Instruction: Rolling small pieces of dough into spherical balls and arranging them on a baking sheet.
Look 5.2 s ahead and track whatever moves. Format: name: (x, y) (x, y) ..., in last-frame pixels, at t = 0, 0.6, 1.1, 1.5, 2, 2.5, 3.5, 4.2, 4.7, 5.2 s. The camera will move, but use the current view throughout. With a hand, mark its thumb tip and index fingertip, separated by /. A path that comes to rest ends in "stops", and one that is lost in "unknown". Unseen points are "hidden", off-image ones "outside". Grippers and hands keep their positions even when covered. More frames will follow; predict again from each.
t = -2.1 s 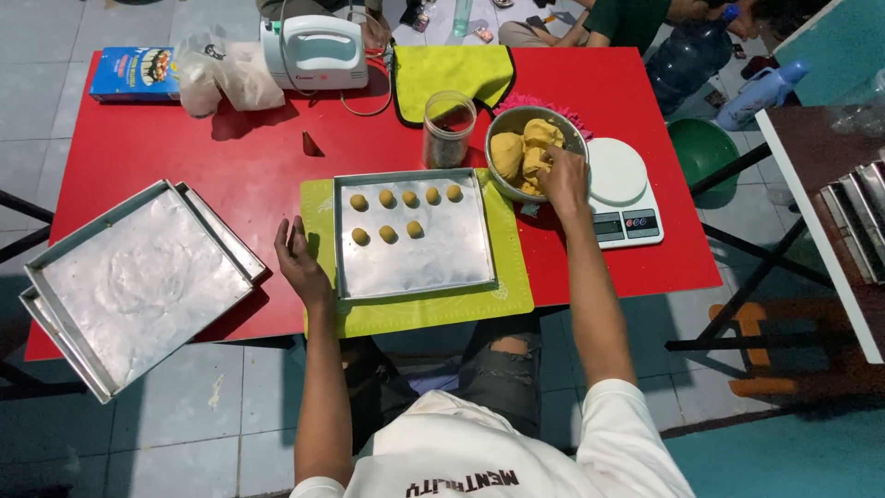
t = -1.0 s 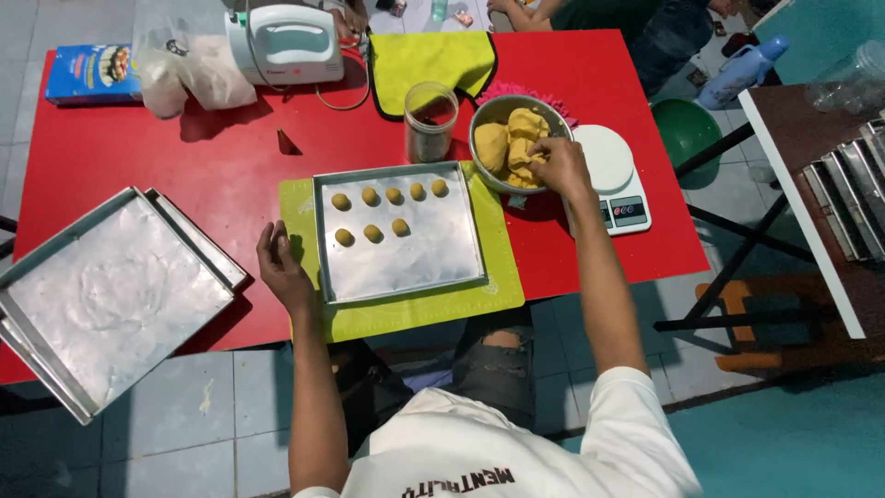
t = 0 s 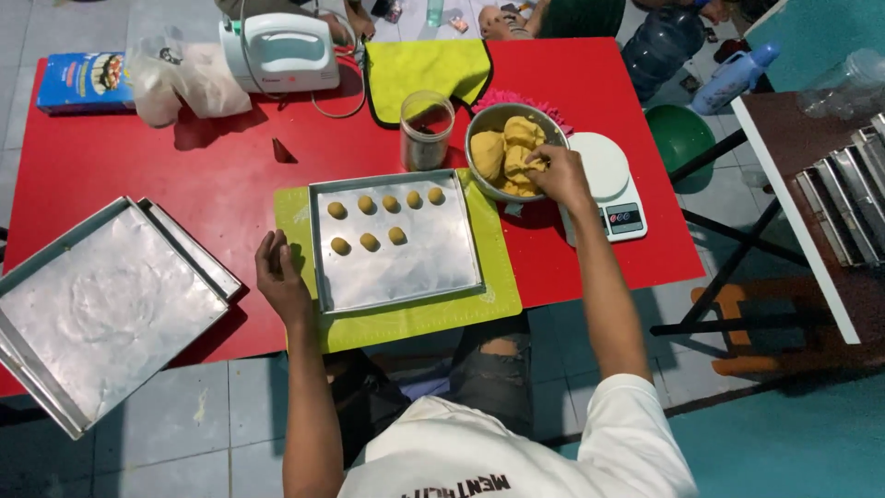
small yellow dough piece: (534, 162) (541, 156) (584, 155) (596, 172) (601, 175) (601, 175) (601, 175) (602, 176) (601, 176) (419, 246)
left hand: (287, 248)/(273, 234) (286, 248)/(275, 233) (287, 248)/(276, 234) (287, 248)/(275, 235) (290, 247)/(281, 234) (293, 248)/(288, 239) (295, 247)/(290, 239) (294, 247)/(289, 239) (298, 248)/(293, 240) (330, 243)/(330, 232)
right hand: (530, 176)/(528, 163) (536, 161)/(536, 146) (592, 151)/(595, 143) (605, 168)/(612, 161) (525, 200)/(529, 191) (465, 221)/(469, 215) (530, 167)/(535, 156) (591, 181)/(611, 173) (593, 181)/(608, 176) (417, 258)/(425, 238)

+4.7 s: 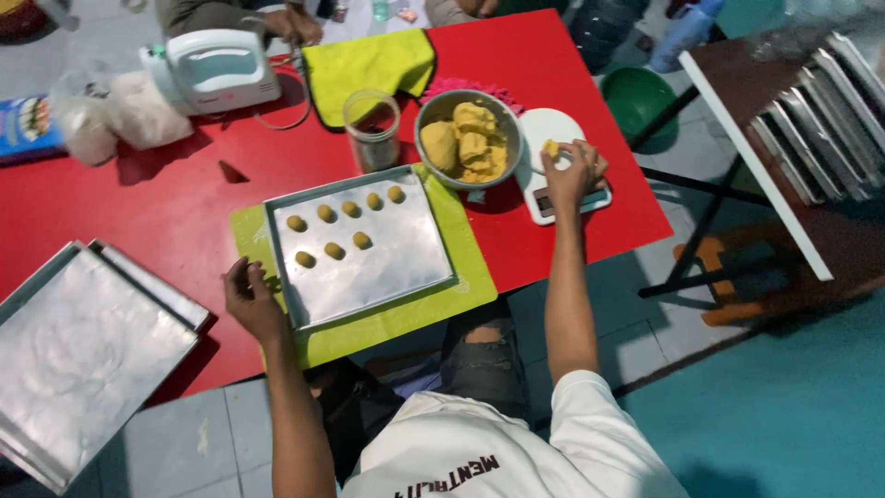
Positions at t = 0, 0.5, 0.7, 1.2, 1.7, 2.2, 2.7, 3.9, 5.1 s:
small yellow dough piece: (550, 148) (372, 248) (324, 287) (332, 287) (341, 286) (349, 286) (368, 280) stops
left hand: (253, 267)/(246, 260) (281, 258)/(280, 247) (286, 242)/(314, 219) (323, 253)/(339, 217) (305, 267)/(329, 214) (308, 263)/(333, 209) (332, 266)/(352, 225) (336, 287)/(326, 215) (312, 292)/(328, 216)
right hand: (545, 154)/(559, 147) (376, 259)/(380, 238) (323, 293)/(325, 256) (349, 250)/(345, 197) (353, 255)/(347, 195) (362, 239)/(353, 177) (374, 247)/(364, 182) (352, 224)/(346, 190) (401, 207)/(374, 187)

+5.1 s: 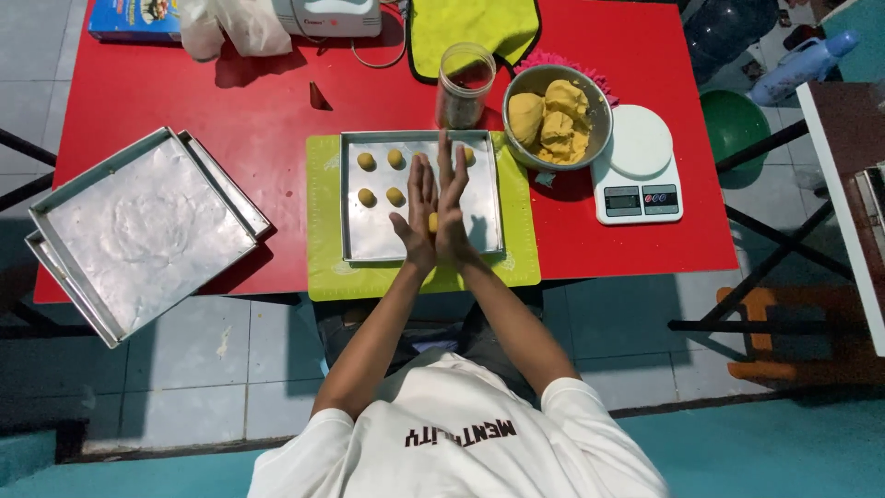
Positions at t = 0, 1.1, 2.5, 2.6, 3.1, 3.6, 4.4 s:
left hand: (384, 221)/(413, 155) (383, 228)/(397, 149) (407, 219)/(419, 160) (396, 218)/(413, 156) (397, 212)/(403, 154) (386, 213)/(396, 148) (408, 217)/(416, 162)
right hand: (477, 168)/(457, 141) (470, 180)/(448, 154) (475, 167)/(451, 144) (474, 173)/(450, 150) (472, 177)/(447, 155) (467, 175)/(442, 154) (466, 176)/(439, 157)

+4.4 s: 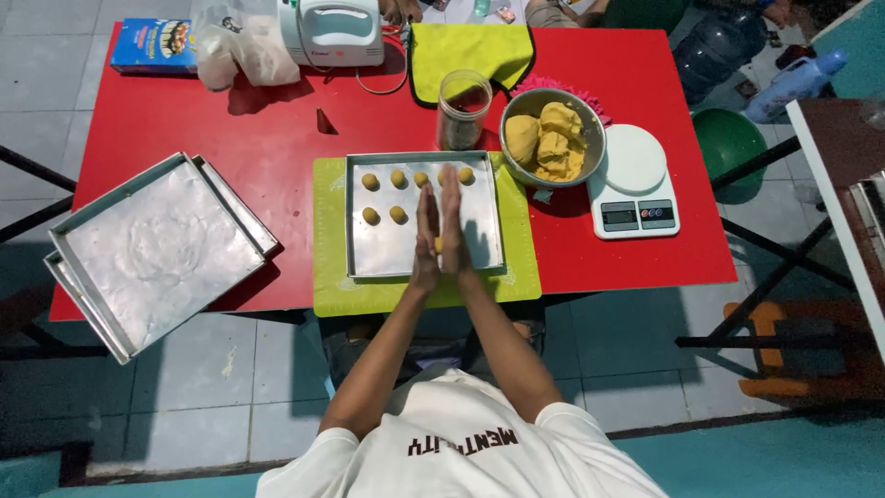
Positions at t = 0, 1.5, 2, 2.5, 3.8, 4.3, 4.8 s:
left hand: (411, 234)/(418, 182) (402, 232)/(408, 174) (417, 235)/(419, 183) (395, 224)/(401, 178) (401, 225)/(412, 180) (407, 237)/(413, 179) (410, 230)/(412, 182)
right hand: (467, 195)/(441, 177) (459, 199)/(433, 184) (461, 191)/(435, 178) (454, 198)/(427, 186) (451, 196)/(423, 186) (453, 192)/(425, 183) (447, 198)/(419, 190)

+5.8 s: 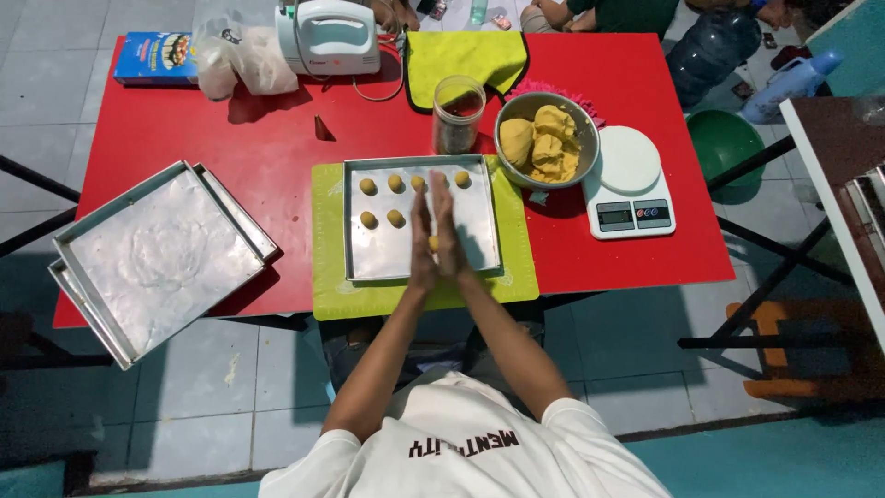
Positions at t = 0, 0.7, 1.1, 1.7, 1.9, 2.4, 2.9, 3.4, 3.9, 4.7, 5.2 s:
small yellow dough piece: (433, 243) (438, 239) (430, 244) (433, 244) (438, 244) (431, 243) (442, 223) (451, 207) (450, 212) stops
left hand: (411, 229)/(412, 185) (419, 232)/(422, 186) (410, 225)/(409, 182) (416, 234)/(414, 186) (421, 233)/(418, 187) (417, 229)/(413, 179) (425, 207)/(391, 155) (285, 230)/(269, 202) (281, 229)/(274, 207) (299, 224)/(288, 206) (304, 223)/(292, 206)

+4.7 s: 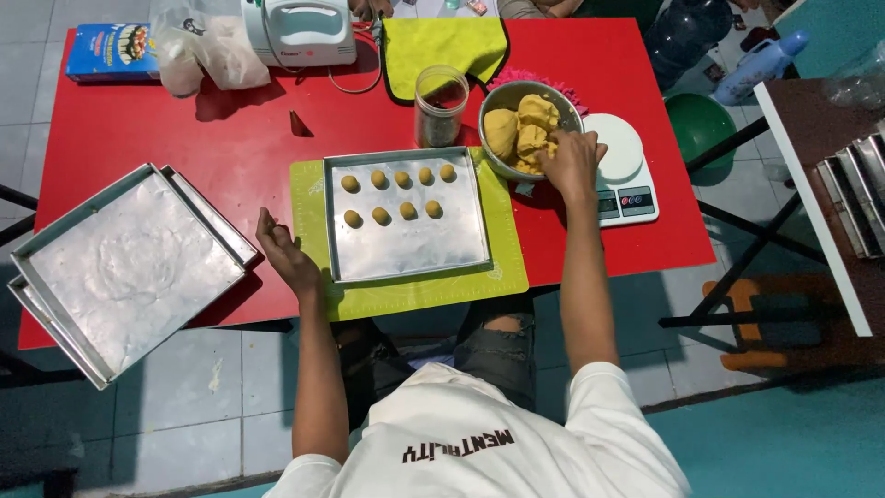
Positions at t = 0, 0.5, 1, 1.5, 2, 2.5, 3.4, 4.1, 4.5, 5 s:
small yellow dough piece: hidden hidden hidden hidden hidden (549, 152) (602, 153) (612, 152) stops
left hand: (275, 227)/(262, 208) (280, 226)/(266, 208) (278, 225)/(264, 207) (279, 224)/(264, 208) (281, 224)/(265, 208) (281, 223)/(264, 209) (280, 224)/(263, 209) (291, 222)/(276, 208) (305, 222)/(300, 213) (310, 228)/(306, 219)
right hand: (539, 153)/(552, 139) (526, 155)/(549, 154) (527, 149)/(548, 152) (539, 157)/(540, 142) (543, 152)/(541, 150) (536, 161)/(547, 139) (603, 149)/(616, 144) (585, 160)/(587, 155) (487, 198)/(487, 195) (484, 200)/(483, 198)

